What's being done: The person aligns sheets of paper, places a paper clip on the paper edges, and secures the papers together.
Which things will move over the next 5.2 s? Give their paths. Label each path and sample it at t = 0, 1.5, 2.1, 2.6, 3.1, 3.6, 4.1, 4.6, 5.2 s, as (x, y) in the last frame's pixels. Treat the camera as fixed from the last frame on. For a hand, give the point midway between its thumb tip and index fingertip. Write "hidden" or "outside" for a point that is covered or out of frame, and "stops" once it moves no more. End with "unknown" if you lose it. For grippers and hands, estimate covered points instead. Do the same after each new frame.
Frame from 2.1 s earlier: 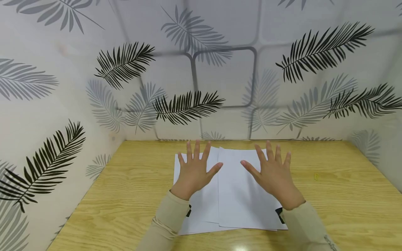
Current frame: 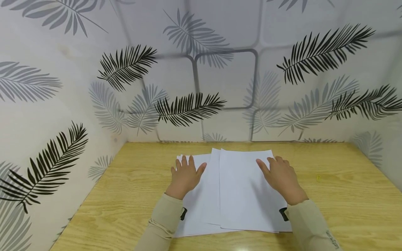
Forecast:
left hand: (199, 157) (190, 167) (191, 170) (188, 169) (186, 168) (185, 168) (185, 168) (189, 168) (193, 168)
right hand: (259, 158) (268, 167) (271, 170) (272, 171) (273, 170) (274, 170) (271, 170) (270, 170) (267, 171)

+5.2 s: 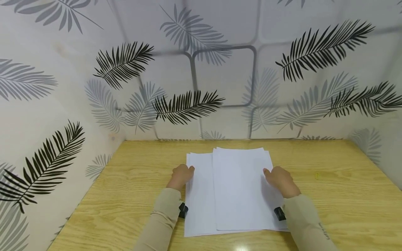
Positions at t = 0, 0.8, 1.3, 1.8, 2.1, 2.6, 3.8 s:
left hand: (191, 166) (197, 166) (198, 166) (201, 166) (201, 166) (201, 164) (204, 170)
right hand: (265, 169) (261, 169) (256, 169) stops

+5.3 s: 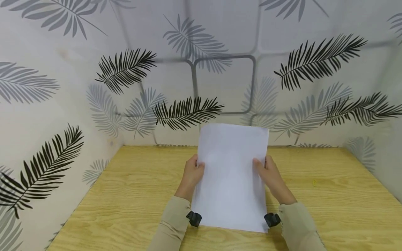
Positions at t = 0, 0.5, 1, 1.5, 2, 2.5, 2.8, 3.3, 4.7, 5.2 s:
stack of white paper sheets: (231, 176) (233, 159) (235, 146) (235, 148) (234, 148) (233, 150) (233, 151) (233, 151) (240, 196) (242, 200)
left hand: (205, 157) (204, 147) (206, 145) (207, 146) (208, 145) (202, 137) (199, 136) (198, 136) (207, 158) (209, 161)
right hand: (255, 155) (258, 145) (260, 143) (259, 145) (254, 146) (253, 139) (256, 134) (255, 136) (254, 163) (258, 168)

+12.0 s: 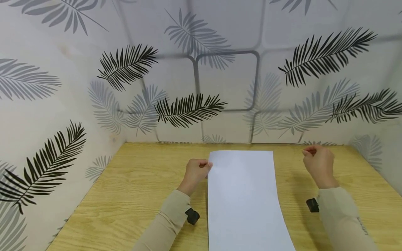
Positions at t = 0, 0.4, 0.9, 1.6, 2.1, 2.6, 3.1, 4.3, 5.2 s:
stack of white paper sheets: (245, 200) (245, 201) (246, 201) (247, 201) (248, 200) (249, 201) (252, 201) (254, 203) (249, 204)
small yellow paper clip: (302, 151) (298, 147) (290, 144) (277, 143) (262, 144) (257, 146) (248, 147) (229, 151) (226, 152)
left hand: (213, 160) (213, 161) (214, 161) (215, 161) (216, 162) (218, 162) (220, 163) stops
right hand: (297, 149) (294, 145) (287, 143) (274, 142) (261, 143) (256, 144) (247, 145) (229, 149) (227, 149)

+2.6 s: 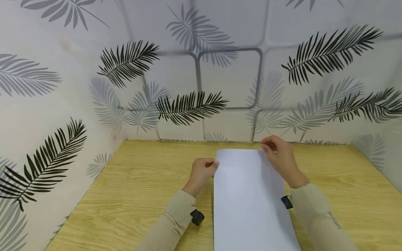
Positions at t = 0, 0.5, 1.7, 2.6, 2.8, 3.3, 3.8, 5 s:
small yellow paper clip: (259, 144) (250, 145) (230, 150) (228, 150) (227, 151) (227, 152) (225, 151) hidden
right hand: (258, 143) (248, 144) (230, 147) (228, 147) (228, 148) stops

